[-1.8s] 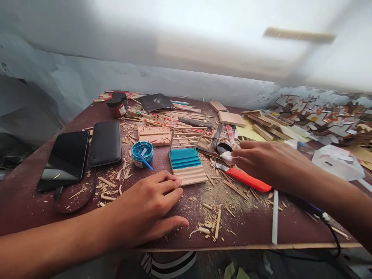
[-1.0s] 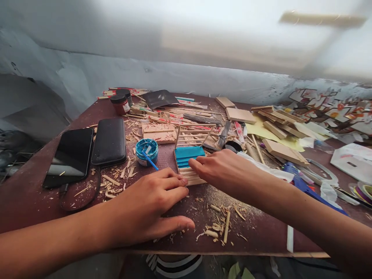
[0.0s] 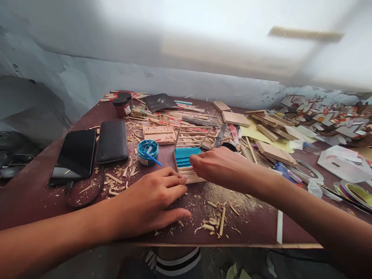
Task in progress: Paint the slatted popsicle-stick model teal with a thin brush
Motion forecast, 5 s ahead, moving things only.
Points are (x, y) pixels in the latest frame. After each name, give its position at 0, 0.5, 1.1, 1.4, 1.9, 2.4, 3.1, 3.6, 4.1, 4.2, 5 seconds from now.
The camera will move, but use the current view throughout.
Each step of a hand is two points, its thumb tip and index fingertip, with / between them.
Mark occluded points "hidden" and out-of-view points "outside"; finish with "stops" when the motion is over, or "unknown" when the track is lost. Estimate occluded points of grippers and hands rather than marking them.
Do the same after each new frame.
thin blue paintbrush: (153, 159) (153, 159) (153, 159) (153, 159) (191, 108) (254, 135) (241, 136) (241, 134) (224, 150) (222, 149) (237, 142)
left hand: (190, 215)/(185, 201) (190, 214)/(186, 199) (190, 216)/(186, 203) (190, 217)/(184, 201) (192, 224)/(182, 198) (186, 196)/(188, 190) (192, 202)/(185, 191) (188, 211)/(184, 194) (186, 205)/(183, 193) (187, 206)/(184, 193) (185, 212)/(183, 193)
right hand: (199, 166)/(200, 169) (197, 165)/(199, 169) (220, 159)/(218, 158) (162, 163)/(154, 152) (185, 111)/(184, 118) (246, 131)/(254, 136) (241, 136)/(227, 142) (224, 142)/(221, 147) (205, 161)/(202, 158) (204, 161)/(200, 157) (233, 141)/(230, 147)

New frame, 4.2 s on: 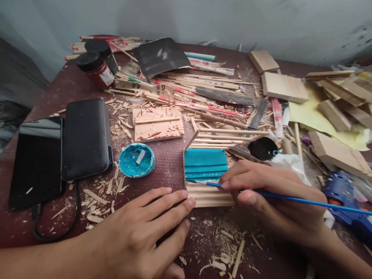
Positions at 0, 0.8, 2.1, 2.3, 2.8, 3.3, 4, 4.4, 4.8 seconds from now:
thin blue paintbrush: (279, 197) (326, 189) (336, 179) (332, 177) (317, 164) (300, 200) (281, 192) (280, 192) (286, 196)
left hand: (191, 269)/(188, 224) (188, 267)/(188, 224) (174, 237)/(186, 228) (174, 238)/(186, 229) (176, 238)/(187, 229) (188, 262)/(188, 224) (189, 264)/(188, 223) stops
right hand: (229, 195)/(222, 195) (312, 181)/(293, 185) (266, 166)/(266, 186) (264, 166)/(262, 185) (278, 149)/(267, 174) (247, 193)/(246, 199) (229, 182)/(228, 194) (231, 182)/(233, 197) (233, 184)/(232, 197)

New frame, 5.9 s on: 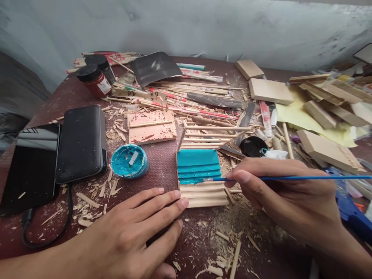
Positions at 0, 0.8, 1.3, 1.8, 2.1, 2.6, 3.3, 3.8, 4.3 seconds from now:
thin blue paintbrush: (280, 178) (271, 174) (278, 173) (285, 169) (289, 169) (299, 167) (307, 170) (291, 171) (310, 170)
left hand: (177, 267)/(181, 226) (181, 265)/(182, 225) (180, 269)/(182, 227) (179, 265)/(182, 227) (180, 266)/(183, 228) (172, 263)/(182, 229) (173, 267)/(182, 228) (174, 270)/(179, 229) (165, 259)/(177, 229)
right hand: (229, 174)/(228, 186) (228, 177)/(235, 183) (231, 174)/(239, 181) (238, 174)/(249, 181) (246, 169)/(253, 180) (258, 168)/(266, 176) (273, 176)/(276, 174) (261, 178)/(274, 177) (269, 176)/(284, 177)

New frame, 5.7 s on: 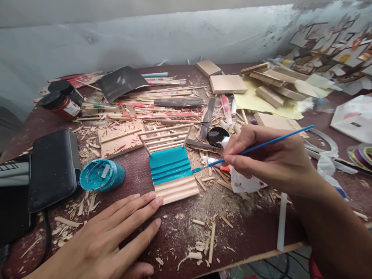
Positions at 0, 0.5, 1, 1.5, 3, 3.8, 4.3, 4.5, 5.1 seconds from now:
thin blue paintbrush: (253, 149) (242, 155) (245, 152) (237, 158) (240, 150) (232, 151) (238, 151) (230, 153) (245, 144)
right hand: (221, 161)/(233, 160) (213, 169)/(224, 165) (211, 165)/(222, 164) (210, 165)/(219, 166) (207, 163)/(216, 164) (208, 163)/(212, 164) (213, 159)/(214, 160) (208, 160)/(208, 164) (221, 151)/(221, 155)

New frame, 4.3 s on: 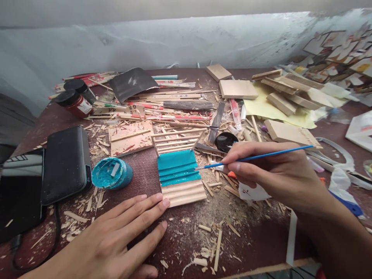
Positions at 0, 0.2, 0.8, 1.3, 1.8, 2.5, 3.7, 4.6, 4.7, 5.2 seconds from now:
thin blue paintbrush: (251, 159) (243, 160) (259, 152) (266, 151) (260, 169) (254, 181) hidden (111, 149) (119, 149) (224, 155)
left hand: (158, 263)/(163, 228) (156, 262)/(162, 227) (157, 262)/(163, 226) (157, 263)/(164, 226) (160, 263)/(166, 227) (157, 268)/(166, 228) (160, 270)/(164, 222) (158, 269)/(161, 224) (158, 268)/(160, 224) (159, 271)/(164, 224)
right hand: (224, 165)/(225, 167) (218, 166)/(218, 170) (233, 158)/(232, 162) (237, 156)/(237, 161) (232, 171)/(227, 179) (227, 179)/(217, 188) (198, 169)/(172, 180) (106, 160)/(96, 167) (117, 153)/(103, 159) (214, 150)/(204, 157)

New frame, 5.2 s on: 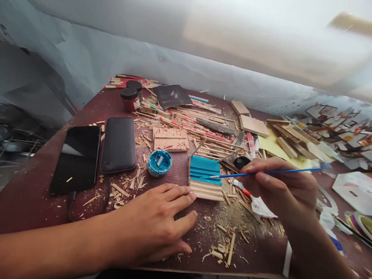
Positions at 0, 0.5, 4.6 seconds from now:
thin blue paintbrush: (266, 173) (262, 186) (250, 188)
left hand: (194, 251)/(195, 218) (196, 240)/(193, 214) (195, 238)/(193, 212)
right hand: (255, 168)/(251, 171) (242, 184)/(240, 185) (252, 188)/(245, 190)

